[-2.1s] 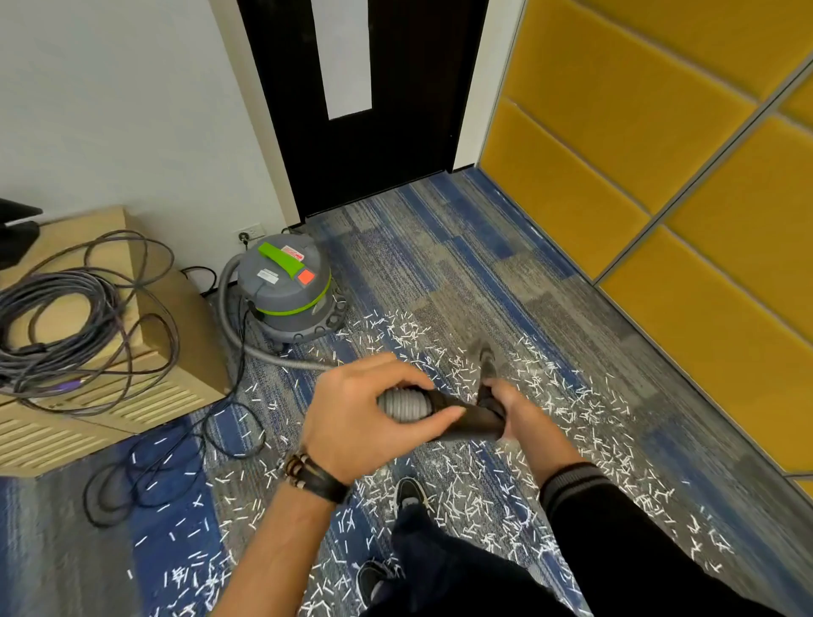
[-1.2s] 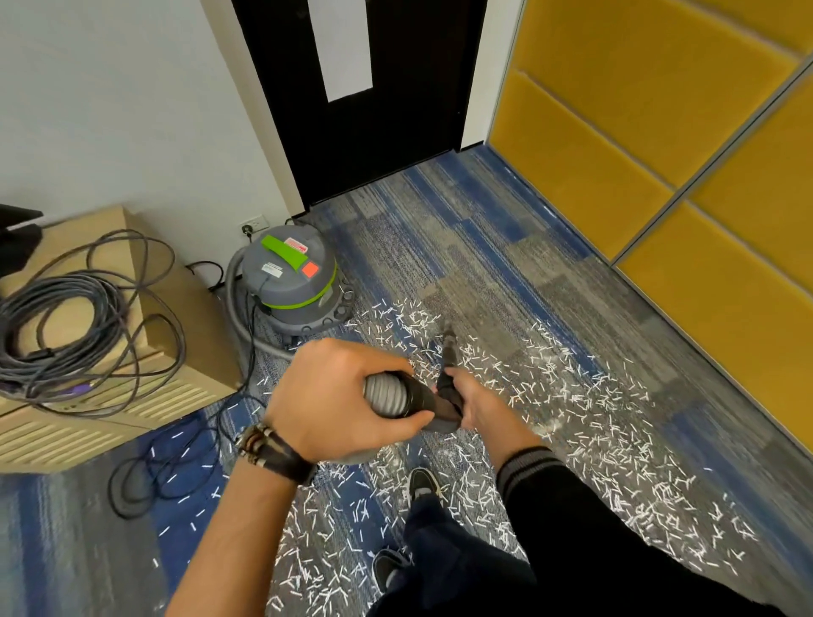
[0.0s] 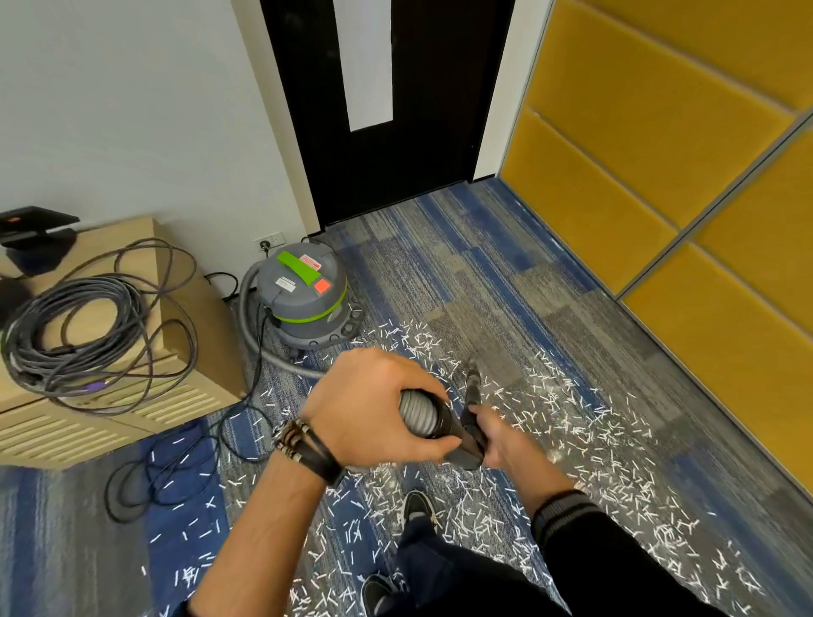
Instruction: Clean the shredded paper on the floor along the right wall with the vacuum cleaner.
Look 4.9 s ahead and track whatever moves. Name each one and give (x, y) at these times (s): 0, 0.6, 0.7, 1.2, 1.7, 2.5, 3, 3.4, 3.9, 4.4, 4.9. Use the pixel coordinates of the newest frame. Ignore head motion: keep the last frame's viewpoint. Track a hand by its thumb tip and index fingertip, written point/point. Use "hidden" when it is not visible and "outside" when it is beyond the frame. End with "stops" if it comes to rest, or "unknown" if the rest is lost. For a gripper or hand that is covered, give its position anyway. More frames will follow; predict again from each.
black vacuum wand with grey hose: (466, 443) (526, 477) (534, 483) (538, 458) (539, 466) (565, 470) (568, 453) (594, 494) (597, 474) (619, 469) (615, 434)
left hand: (459, 438)/(447, 404) (522, 494)/(502, 457) (535, 496)/(516, 455) (571, 451)/(526, 419) (564, 459)/(520, 427) (573, 451)/(542, 425) (589, 438)/(559, 413) (599, 472)/(569, 451) (617, 443)/(589, 425) (656, 449)/(624, 427) (646, 396)/(620, 378)
right hand: (468, 407)/(457, 424) (519, 429)/(517, 446) (527, 438)/(524, 454) (530, 424)/(518, 440) (533, 427)/(519, 445) (561, 438)/(555, 453) (560, 421)/(556, 434) (592, 452)/(589, 479) (581, 443)/(581, 461) (592, 449)/(595, 454) (583, 420)/(581, 427)

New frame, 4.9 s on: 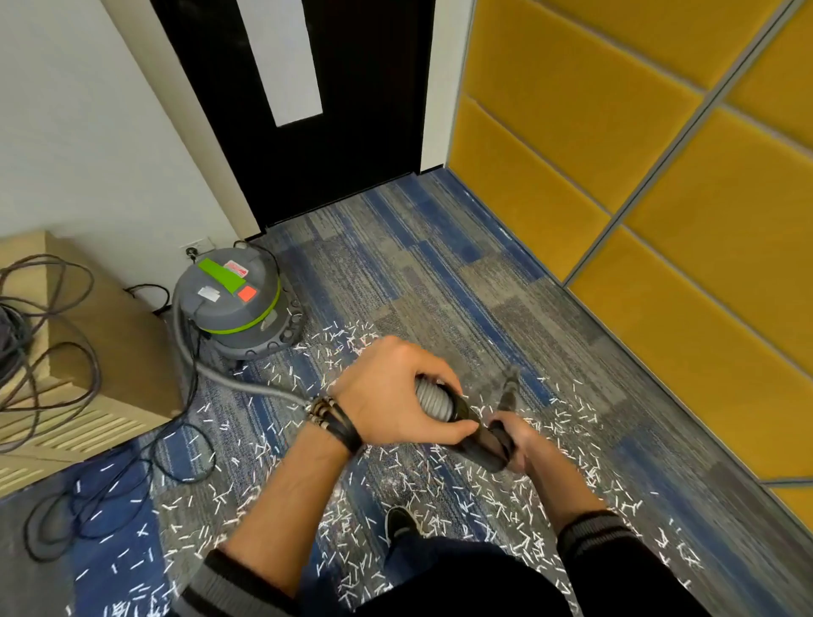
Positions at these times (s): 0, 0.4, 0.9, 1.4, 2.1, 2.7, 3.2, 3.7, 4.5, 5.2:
black vacuum wand with grey hose: (489, 447) (442, 433) (443, 435) (443, 448) (442, 462) (467, 462) (459, 462) (488, 486) (476, 449) (486, 459)
left hand: (476, 417)/(459, 396) (426, 417)/(413, 399) (404, 425)/(392, 404) (429, 432)/(413, 408) (403, 440)/(392, 418) (442, 439)/(431, 417) (419, 441)/(410, 423) (446, 451)/(436, 436) (452, 451)/(441, 418) (466, 461)/(455, 422)
right hand: (482, 425)/(482, 432) (441, 409)/(441, 415) (453, 405)/(455, 412) (442, 416)/(438, 426) (455, 428)/(455, 436) (477, 430)/(476, 438) (474, 431)/(476, 439) (506, 461)/(509, 471) (484, 417)/(488, 425) (494, 428)/(496, 435)

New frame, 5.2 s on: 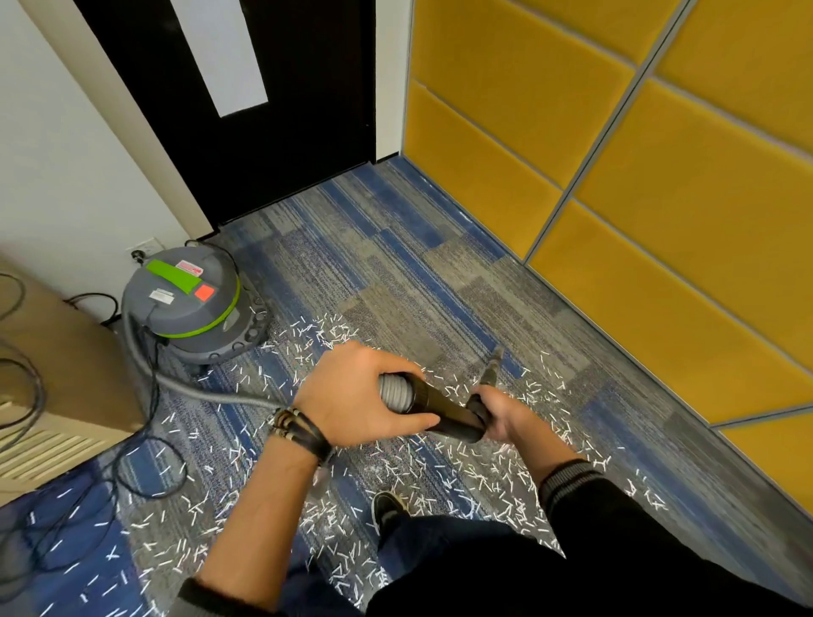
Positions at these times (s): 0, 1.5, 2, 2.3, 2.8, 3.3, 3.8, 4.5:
black vacuum wand with grey hose: (461, 421) (521, 412) (515, 391) (536, 440) (561, 500) (563, 605) (588, 588) (558, 608)
left hand: (440, 415)/(428, 382) (520, 396)/(512, 369) (518, 370)/(508, 346) (540, 415)/(530, 383) (579, 493)/(566, 449) outside/(562, 569) outside/(601, 558) outside/(558, 565)
right hand: (468, 396)/(471, 402) (539, 387)/(529, 399) (524, 371)/(516, 379) (548, 416)/(540, 423) (572, 469)/(561, 474) (576, 540)/(566, 552) (588, 523)/(579, 533) (565, 544)/(554, 555)

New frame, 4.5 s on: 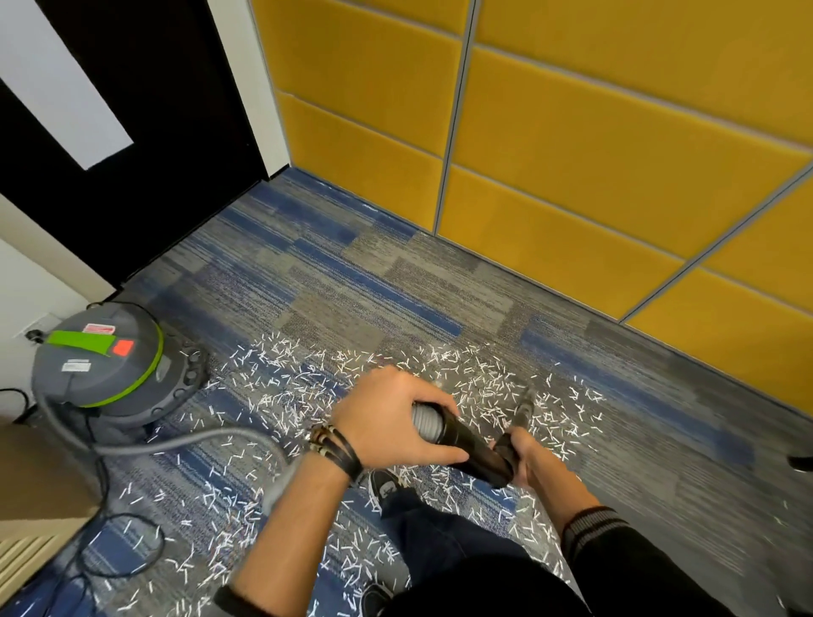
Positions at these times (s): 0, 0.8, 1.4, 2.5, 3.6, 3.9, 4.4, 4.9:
black vacuum wand with grey hose: (493, 464) (534, 486) (561, 465) (618, 470) (614, 473) (644, 478) (609, 534) (583, 599)
left hand: (471, 448)/(461, 412) (534, 510)/(511, 464) (591, 457)/(573, 416) (635, 445)/(611, 419) (633, 445)/(614, 412) (672, 461)/(646, 426) (643, 542)/(616, 493) outside/(583, 579)
right hand: (503, 432)/(497, 443) (532, 437)/(528, 449) (556, 431)/(548, 442) (611, 440)/(606, 448) (602, 445)/(596, 454) (626, 445)/(621, 453) (599, 487)/(592, 499) (580, 527)/(569, 542)

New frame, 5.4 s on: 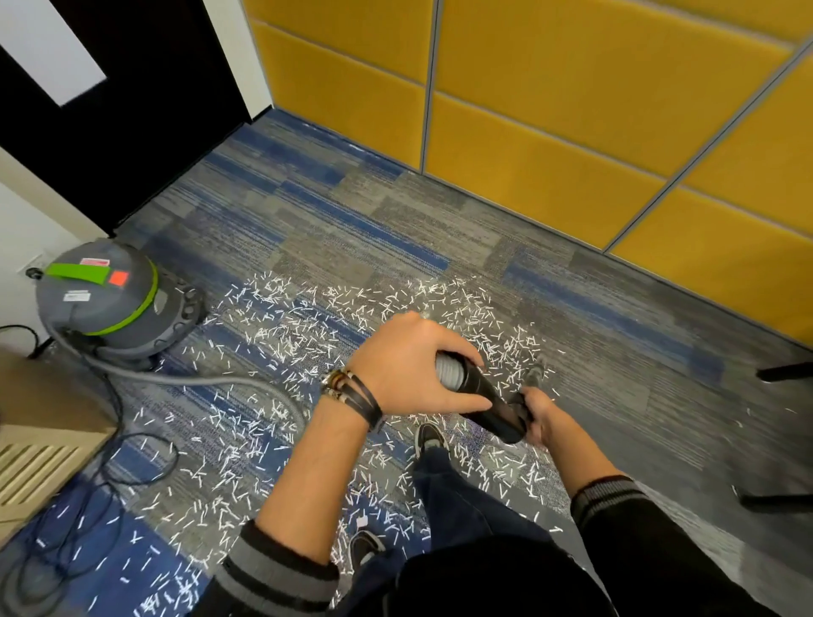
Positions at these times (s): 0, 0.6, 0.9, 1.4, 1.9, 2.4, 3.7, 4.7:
black vacuum wand with grey hose: (507, 420) (523, 404) (495, 387) (507, 386) (504, 422) (491, 466) (455, 550) (479, 447)
left hand: (491, 396)/(484, 359) (508, 381)/(499, 350) (481, 371)/(475, 340) (495, 369)/(488, 339) (487, 410)/(481, 376) (470, 461)/(465, 425) (428, 590)/(423, 531) (430, 440)/(422, 401)
right hand: (523, 394)/(514, 400) (535, 379)/(528, 387) (505, 354)/(498, 366) (513, 358)/(505, 369) (515, 390)/(509, 400) (513, 426)/(503, 437) (489, 480)/(467, 494) (500, 407)/(500, 418)

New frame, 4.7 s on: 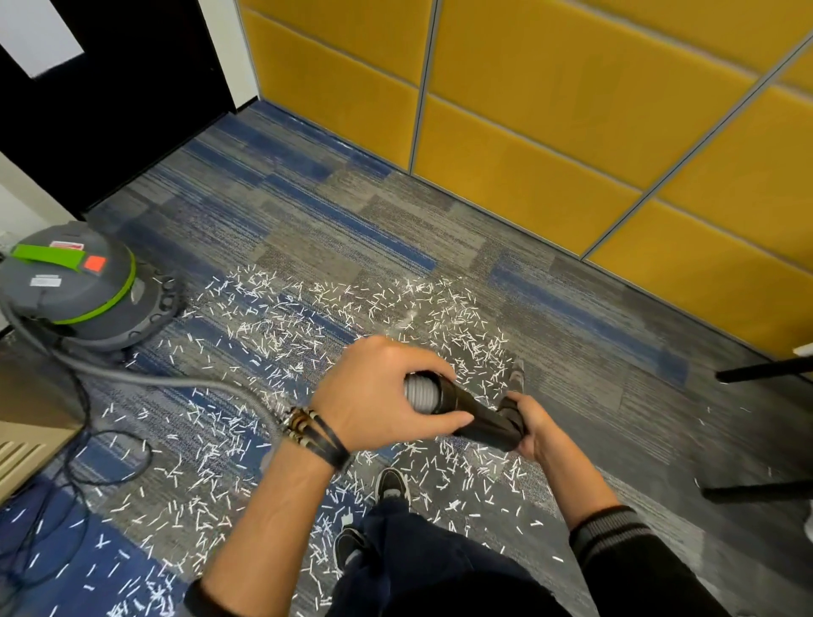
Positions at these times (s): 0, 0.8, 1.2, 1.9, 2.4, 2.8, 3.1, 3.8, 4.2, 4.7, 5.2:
black vacuum wand with grey hose: (494, 429) (478, 407) (453, 481) (421, 555) (411, 555) (402, 589) outside outside (424, 608) outside outside
left hand: (471, 411)/(455, 376) (444, 423)/(455, 360) (405, 493)/(414, 429) outside/(361, 538) (328, 604)/(352, 529) outside/(345, 545) outside outside outside/(386, 605) outside outside
right hand: (503, 396)/(503, 407) (489, 378)/(486, 386) (478, 443)/(470, 448) (451, 493)/(447, 501) (449, 494)/(445, 501) (445, 528)/(432, 535) (438, 554)/(429, 564) (484, 581)/(474, 588) (459, 528)/(447, 538) (456, 600)/(448, 616) (446, 602)/outside

